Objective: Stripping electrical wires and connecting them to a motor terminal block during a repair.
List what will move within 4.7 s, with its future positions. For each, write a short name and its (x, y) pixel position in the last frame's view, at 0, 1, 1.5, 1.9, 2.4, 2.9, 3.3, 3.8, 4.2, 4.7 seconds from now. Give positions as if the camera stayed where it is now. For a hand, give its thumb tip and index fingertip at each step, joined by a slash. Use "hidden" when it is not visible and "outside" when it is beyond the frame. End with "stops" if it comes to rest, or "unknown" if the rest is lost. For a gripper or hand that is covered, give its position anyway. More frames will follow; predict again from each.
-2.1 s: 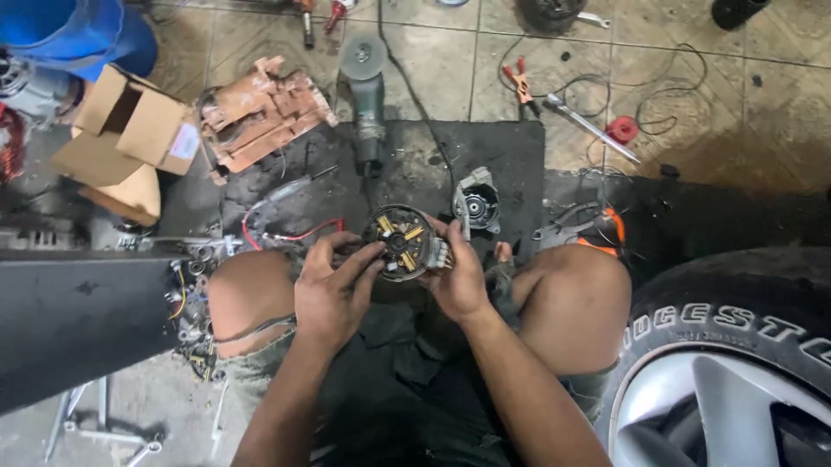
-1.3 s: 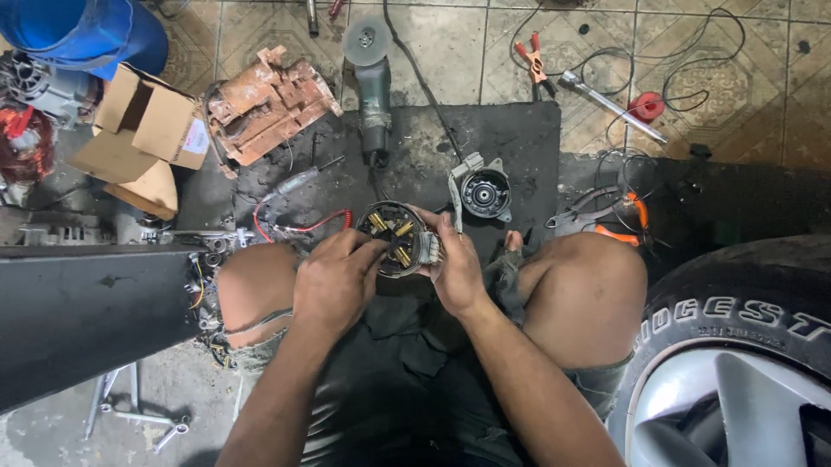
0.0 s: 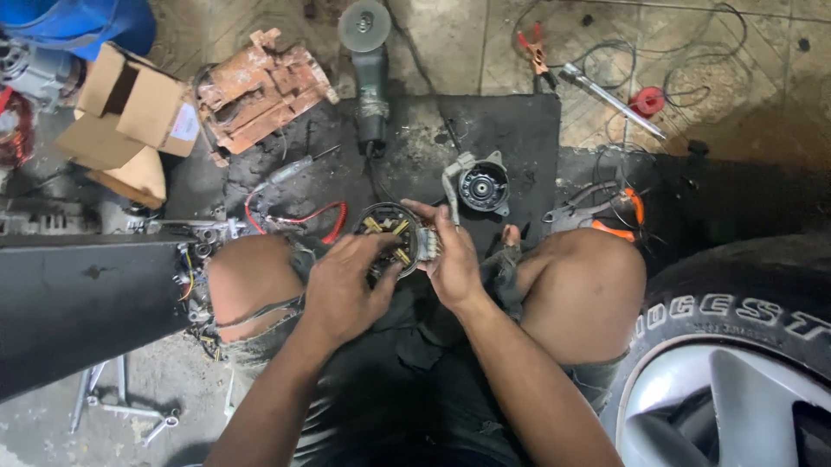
round motor brush holder end cap with wire connector: (390, 239) (391, 240) (390, 238) (390, 240) (390, 243) (387, 244) (385, 244) (389, 242) (397, 237) (407, 235)
left hand: (398, 267)/(399, 240) (379, 248)/(380, 240) (384, 250)/(382, 241) (377, 250)/(388, 239) (377, 253)/(391, 245) (382, 256)/(388, 245) (382, 261)/(384, 250) (383, 256)/(382, 248) (365, 241)/(371, 228) (392, 251)/(401, 233)
right hand: (445, 206)/(410, 200) (442, 209)/(411, 203) (442, 209)/(410, 201) (441, 208)/(410, 203) (437, 209)/(406, 205) (425, 213)/(400, 208) (418, 213)/(392, 207) (426, 209)/(402, 204) (461, 196)/(423, 203) (447, 198)/(421, 200)

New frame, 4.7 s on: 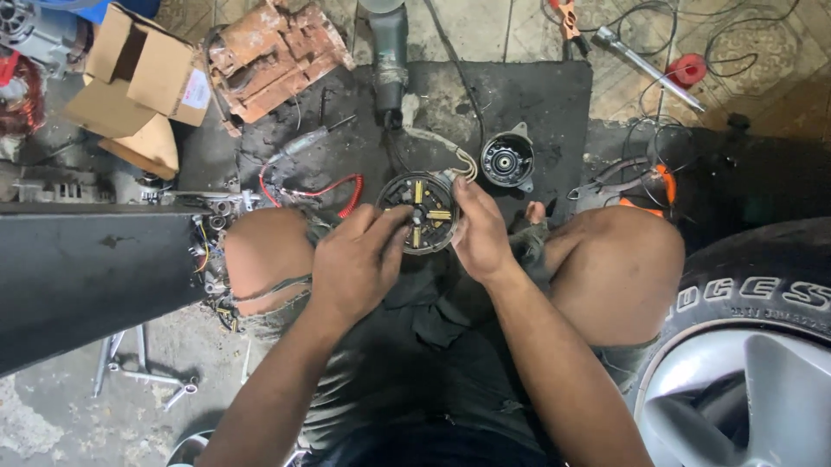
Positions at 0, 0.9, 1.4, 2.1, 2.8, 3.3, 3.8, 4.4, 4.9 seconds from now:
left hand: (403, 230)/(412, 210) (406, 235)/(410, 226) (409, 238)/(408, 233) (409, 237)/(420, 226) (417, 227)/(415, 221) (418, 222)/(413, 211) (411, 227)/(404, 219) (415, 230)/(411, 222) (411, 243)/(416, 217)
right hand: (462, 173)/(434, 175) (443, 184)/(420, 178) (435, 188)/(416, 182) (453, 185)/(437, 177) (441, 191)/(430, 179) (443, 193)/(431, 175) (442, 189)/(430, 171) (436, 193)/(426, 175) (448, 184)/(435, 173)

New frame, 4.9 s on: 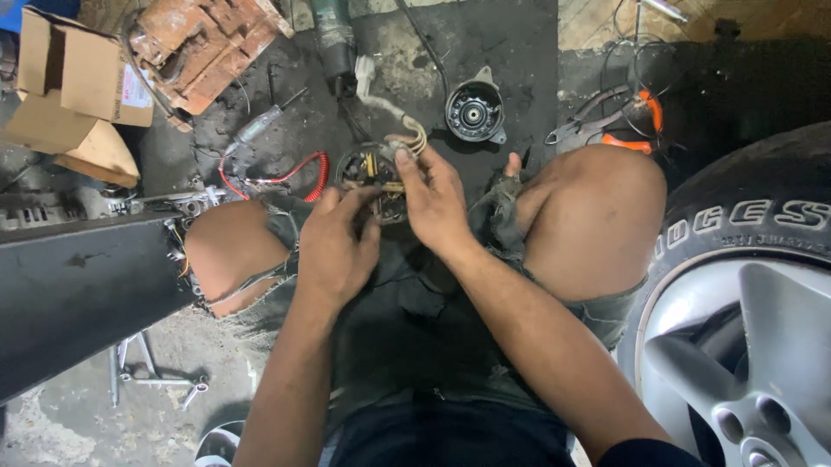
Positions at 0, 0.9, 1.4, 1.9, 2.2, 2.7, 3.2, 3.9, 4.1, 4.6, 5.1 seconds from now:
round motor brush holder end cap with wire connector: (373, 183) (378, 186) (377, 186) (377, 187) (375, 189) (371, 187) (373, 194) (369, 195) (371, 198) (368, 215) (365, 227)
left hand: (374, 222)/(377, 193) (356, 202)/(348, 184) (360, 196)/(355, 186) (366, 220)/(363, 208) (368, 220)/(365, 210) (354, 207)/(353, 195) (359, 209)/(364, 196) (361, 206)/(363, 203) (361, 217)/(369, 204) (365, 231)/(363, 229) (369, 242)/(362, 243)
right hand: (402, 152)/(390, 141) (407, 153)/(394, 142) (403, 155)/(390, 142) (404, 156)/(388, 144) (402, 156)/(393, 145) (401, 152)/(390, 143) (395, 153)/(384, 144) (394, 159)/(384, 149) (388, 164)/(377, 155) (372, 183)/(367, 178) (361, 195)/(361, 191)

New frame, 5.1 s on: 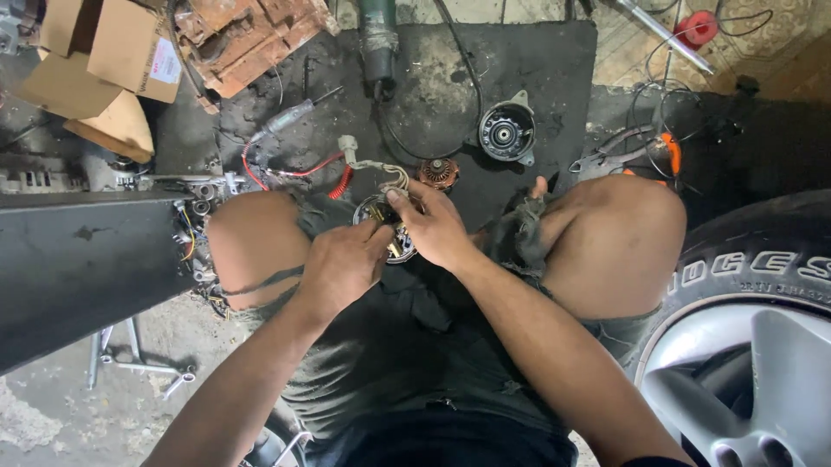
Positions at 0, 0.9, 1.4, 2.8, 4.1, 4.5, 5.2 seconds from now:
round motor brush holder end cap with wire connector: (387, 227) (373, 234) (376, 234) (373, 234) (369, 223) (365, 220) (364, 215)
left hand: (390, 243)/(381, 243) (375, 245)/(371, 250) (352, 254)/(360, 247) (359, 239)/(356, 227) (366, 222)/(352, 216) (363, 221)/(356, 212) (364, 212)/(355, 223)
right hand: (387, 195)/(384, 191) (379, 202)/(372, 202) (380, 199)/(375, 199) (379, 199)/(371, 194) (379, 204)/(375, 188) (385, 197)/(378, 180) (389, 197)/(381, 180)

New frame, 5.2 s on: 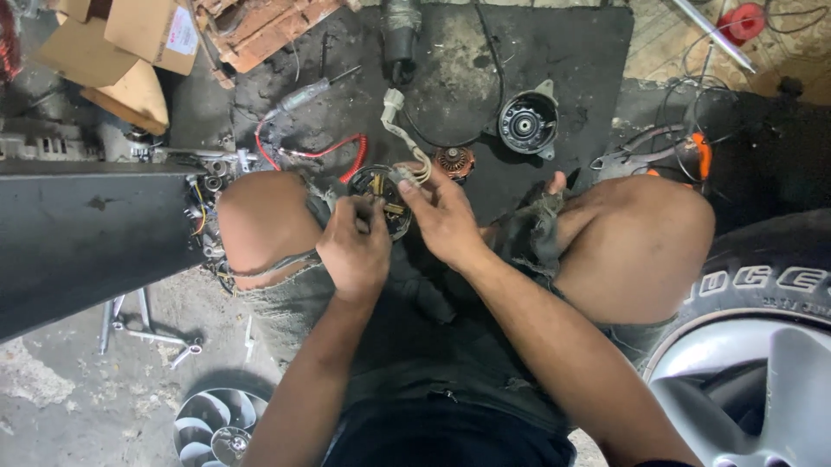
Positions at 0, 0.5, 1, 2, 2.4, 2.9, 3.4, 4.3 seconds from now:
round motor brush holder end cap with wire connector: (379, 204) (376, 202) (378, 203) (377, 208) (379, 206) (389, 199) (389, 201) (393, 191)
left hand: (380, 201)/(371, 212) (377, 197)/(368, 209) (372, 204)/(365, 198) (377, 205)/(368, 185) (370, 200)/(366, 174) (376, 224)/(374, 211) (378, 218)/(380, 216) (365, 198)/(364, 195)
right hand: (406, 187)/(399, 169) (404, 187)/(397, 171) (401, 189)/(401, 171) (401, 186)/(395, 173) (405, 185)/(399, 170) (413, 175)/(405, 160) (408, 182)/(402, 164) (418, 173)/(411, 155)

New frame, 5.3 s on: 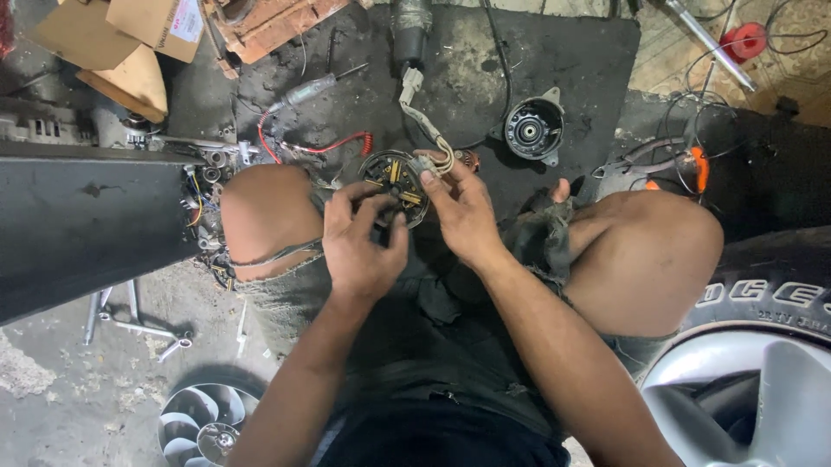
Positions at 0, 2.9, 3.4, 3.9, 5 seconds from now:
round motor brush holder end cap with wire connector: (393, 189) (397, 143) stops
coil of copper wire: hidden (47, 89) outside outside (291, 339)
left hand: (401, 214)/(396, 204) (72, 124)/(27, 118) unknown

